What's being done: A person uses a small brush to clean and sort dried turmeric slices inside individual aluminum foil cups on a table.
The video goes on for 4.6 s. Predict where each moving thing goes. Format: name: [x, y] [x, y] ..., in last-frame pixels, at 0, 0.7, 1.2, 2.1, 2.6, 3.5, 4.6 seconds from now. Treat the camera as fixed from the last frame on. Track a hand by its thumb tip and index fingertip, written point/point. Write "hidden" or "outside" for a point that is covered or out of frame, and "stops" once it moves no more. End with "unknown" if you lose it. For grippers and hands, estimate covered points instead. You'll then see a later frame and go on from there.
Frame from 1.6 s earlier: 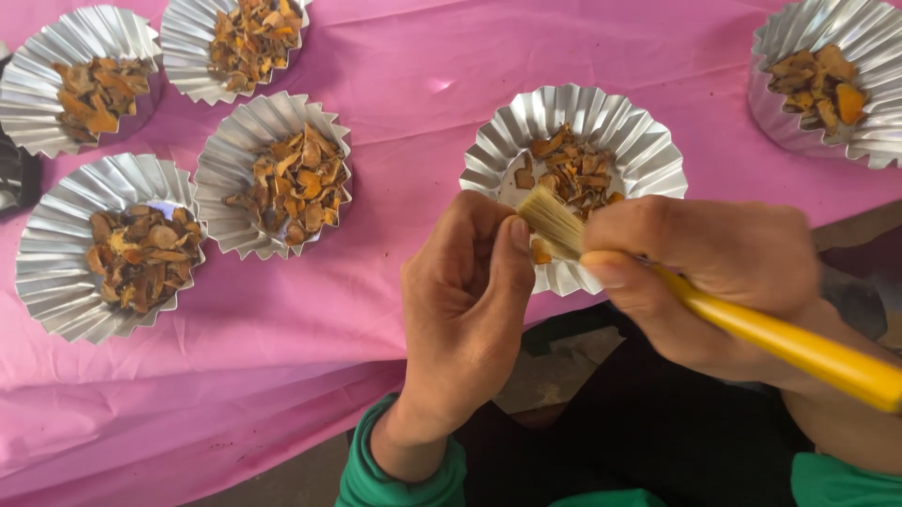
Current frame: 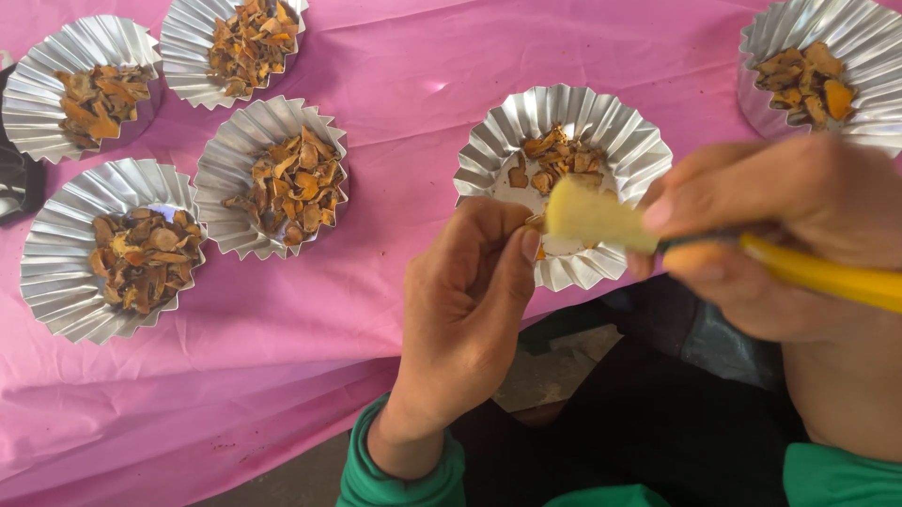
yellow-handled brush: [782, 259] [752, 209] [734, 180] [688, 218] [802, 217] [649, 237] [730, 315]
broad orange turmeric slice: hidden hidden hidden [560, 210] [532, 199] [532, 231] hidden
left hand: [529, 240]/[531, 255] [510, 227]/[505, 198] [513, 233]/[509, 208] [539, 239]/[544, 220] [523, 231]/[515, 251] [505, 244]/[498, 272] [507, 233]/[502, 238]
right hand: [632, 225]/[647, 274] [848, 53]/[865, 62] [659, 134]/[680, 97] [595, 229]/[572, 188] [756, 181]/[718, 145] [563, 231]/[550, 193] [647, 245]/[619, 280]

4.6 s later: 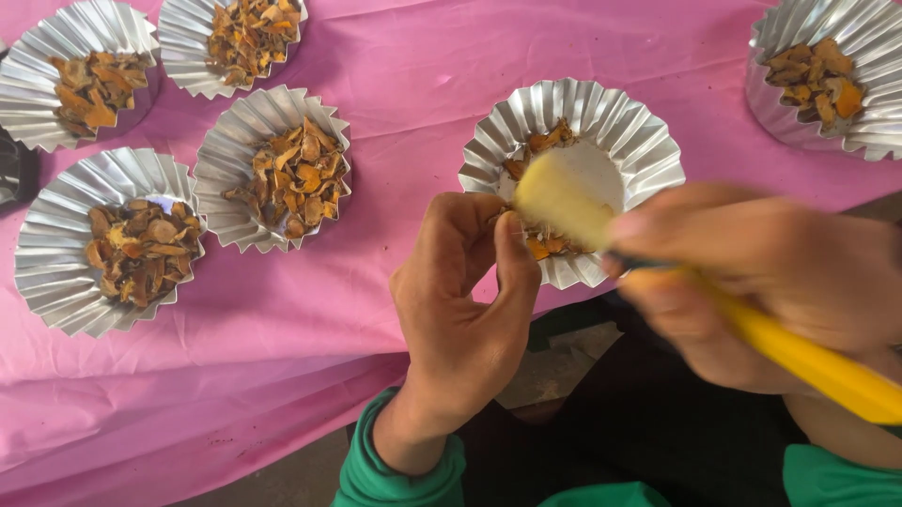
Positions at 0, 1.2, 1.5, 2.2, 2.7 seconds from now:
yellow-handled brush: [733, 313] [664, 217] [592, 240] [685, 257] [686, 262]
thin dried turmeric slice: hidden hidden hidden [569, 231] [549, 215]
left hand: [510, 229]/[506, 234] [474, 223]/[467, 187] [481, 224]/[477, 185] [547, 258]/[555, 248] [567, 258]/[559, 259]
right hand: [651, 242]/[621, 277] [630, 198]/[578, 162] [573, 246]/[526, 221] [571, 246]/[571, 202] [561, 225]/[578, 189]

